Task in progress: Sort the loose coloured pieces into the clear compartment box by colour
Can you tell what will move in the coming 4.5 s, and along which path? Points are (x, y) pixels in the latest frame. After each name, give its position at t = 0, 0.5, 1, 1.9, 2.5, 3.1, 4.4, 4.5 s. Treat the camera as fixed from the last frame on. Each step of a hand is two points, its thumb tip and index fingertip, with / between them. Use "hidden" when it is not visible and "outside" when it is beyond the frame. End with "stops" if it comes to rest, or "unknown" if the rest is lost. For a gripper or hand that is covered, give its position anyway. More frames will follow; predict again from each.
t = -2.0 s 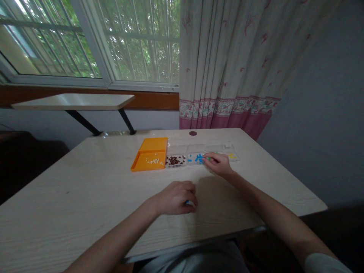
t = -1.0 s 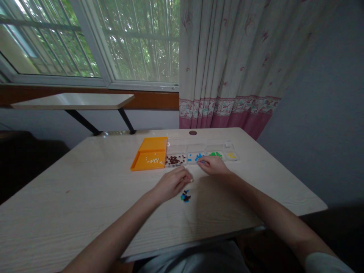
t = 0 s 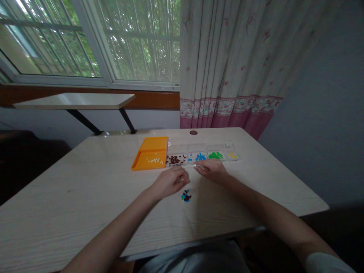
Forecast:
small white piece: (195, 166) (202, 156) (190, 171) hidden hidden hidden hidden hidden
small white piece: (188, 191) (188, 191) (188, 191) (188, 191) (188, 179) (188, 178) (199, 161) (201, 158)
left hand: (188, 181)/(187, 180) (186, 190)/(188, 191) (187, 174)/(188, 173) (158, 158)/(156, 159) (185, 180)/(187, 179) (186, 180)/(187, 179) (183, 179)/(182, 182) (181, 179)/(181, 182)
right hand: (196, 167)/(195, 166) (203, 158)/(202, 156) (193, 174)/(191, 172) (192, 191)/(187, 191) (190, 179)/(190, 180) (191, 180)/(190, 178) (200, 162)/(199, 160) (202, 160)/(200, 158)

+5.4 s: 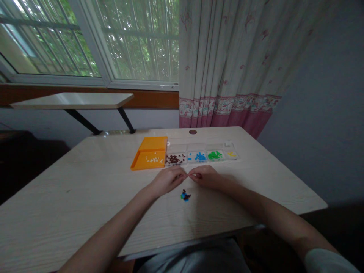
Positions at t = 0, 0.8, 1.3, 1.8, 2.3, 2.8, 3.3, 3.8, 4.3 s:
small white piece: (188, 175) (188, 175) (184, 171) (172, 160) (173, 160) hidden hidden hidden hidden
small brown piece: (189, 196) (189, 196) (189, 196) (189, 195) (190, 196) (188, 188) (187, 179) (188, 175) (185, 171)
left hand: (184, 177)/(186, 179) (187, 177)/(186, 178) (182, 171)/(183, 172) (171, 162)/(173, 160) (173, 162)/(174, 160) (154, 154)/(152, 156) (161, 159)/(162, 157) (187, 178)/(187, 176) (182, 173)/(185, 172)
right hand: (192, 177)/(189, 177) (190, 178)/(189, 179) (192, 182)/(190, 182) (194, 196)/(190, 194) (195, 197)/(190, 195) (191, 188)/(189, 188) (189, 179)/(189, 181) (189, 175)/(190, 178) (189, 180)/(187, 180)

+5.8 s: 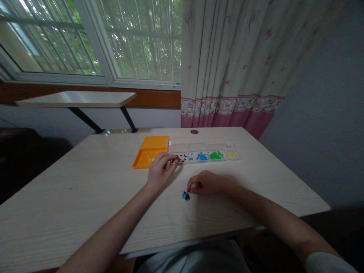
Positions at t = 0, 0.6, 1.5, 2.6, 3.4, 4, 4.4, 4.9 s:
small brown piece: (188, 192) (188, 185) (188, 176) (180, 160) (180, 161) hidden hidden hidden
small brown piece: hidden hidden hidden hidden (188, 193) (189, 188) (191, 173) (190, 173)
left hand: (176, 161)/(176, 159) (172, 160)/(172, 158) (187, 177)/(188, 178) (178, 162)/(178, 161) (179, 162)/(178, 162) (172, 157)/(171, 157) (178, 164)/(178, 164) (188, 174)/(189, 174)
right hand: (193, 192)/(189, 191) (191, 185)/(189, 185) (190, 177)/(190, 176) (194, 192)/(184, 193) (193, 192)/(191, 192) (193, 187)/(190, 189) (192, 172)/(193, 174) (192, 171)/(192, 173)

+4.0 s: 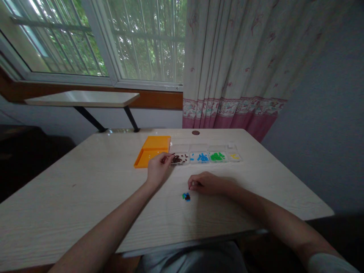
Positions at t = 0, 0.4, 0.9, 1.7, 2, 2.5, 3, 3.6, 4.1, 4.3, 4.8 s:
small brown piece: (189, 189) (193, 173) (191, 173) (188, 169) (178, 158) (178, 158) hidden hidden hidden hidden hidden
small blue piece: hidden hidden hidden hidden hidden (187, 194) (188, 188) (192, 173) (194, 167) (202, 158) (205, 157)
small brown piece: hidden hidden hidden hidden hidden hidden (189, 196) (189, 196) (189, 196) (189, 193) (190, 185)
left hand: (173, 157)/(172, 157) (179, 164)/(179, 164) (189, 175)/(190, 175) (186, 170)/(187, 171) (177, 159)/(178, 158) (177, 160)/(179, 158) (175, 157)/(174, 158) (190, 176)/(190, 175) (190, 178)/(189, 177) (191, 195)/(191, 194) (190, 185)/(192, 188)
right hand: (194, 187)/(191, 189) (193, 172)/(194, 175) (193, 172)/(193, 173) (193, 174)/(191, 172) (193, 194)/(186, 192) (193, 196)/(186, 195) (192, 188)/(189, 189) (192, 172)/(192, 174) (195, 168)/(195, 168) (203, 160)/(201, 159) (206, 157)/(204, 156)

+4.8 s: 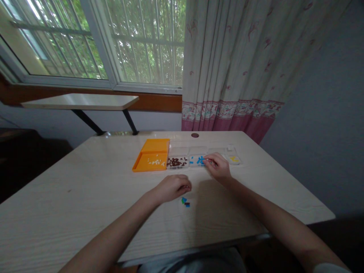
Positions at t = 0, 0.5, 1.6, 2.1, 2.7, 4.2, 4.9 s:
small brown piece: (189, 190) (188, 189) (189, 176) (189, 175) (182, 165) hidden hidden
small brown piece: (187, 203) (187, 203) (187, 203) (187, 203) (187, 202) (191, 176) (182, 162)
left hand: (190, 189)/(191, 192) (188, 189)/(189, 191) (190, 177)/(189, 175) (189, 177)/(190, 175) (180, 165)/(179, 163) (188, 178)/(190, 177) (179, 164)/(181, 160)
right hand: (205, 161)/(203, 160) (206, 158)/(204, 157) (193, 177)/(190, 176) (193, 175)/(191, 174) (190, 205)/(187, 201) (192, 174)/(192, 178) (189, 197)/(184, 197)

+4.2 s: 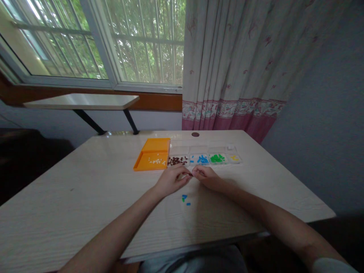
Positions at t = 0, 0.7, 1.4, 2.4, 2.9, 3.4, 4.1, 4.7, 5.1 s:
small brown piece: (191, 175) (183, 161) (182, 162) hidden hidden hidden hidden hidden hidden
small blue piece: (185, 196) (185, 196) (187, 194) (190, 177) (192, 172) (205, 158) (208, 154) hidden hidden
small blue piece: (188, 204) (188, 204) (188, 204) (188, 204) (188, 204) (188, 204) (188, 204) (189, 177) (189, 174)
left hand: (189, 176)/(190, 176) (180, 162)/(181, 159) (180, 162)/(181, 159) (188, 177)/(189, 177) (188, 178)/(188, 177) (187, 206)/(188, 201) (186, 205)/(191, 206) (190, 178)/(188, 180) (189, 175)/(187, 176)
right hand: (193, 173)/(193, 176) (190, 195)/(184, 196) (192, 193)/(188, 194) (195, 177)/(193, 175) (195, 173)/(194, 172) (205, 159)/(204, 157) (209, 155)/(208, 154) (207, 156)/(205, 153) (193, 177)/(190, 175)

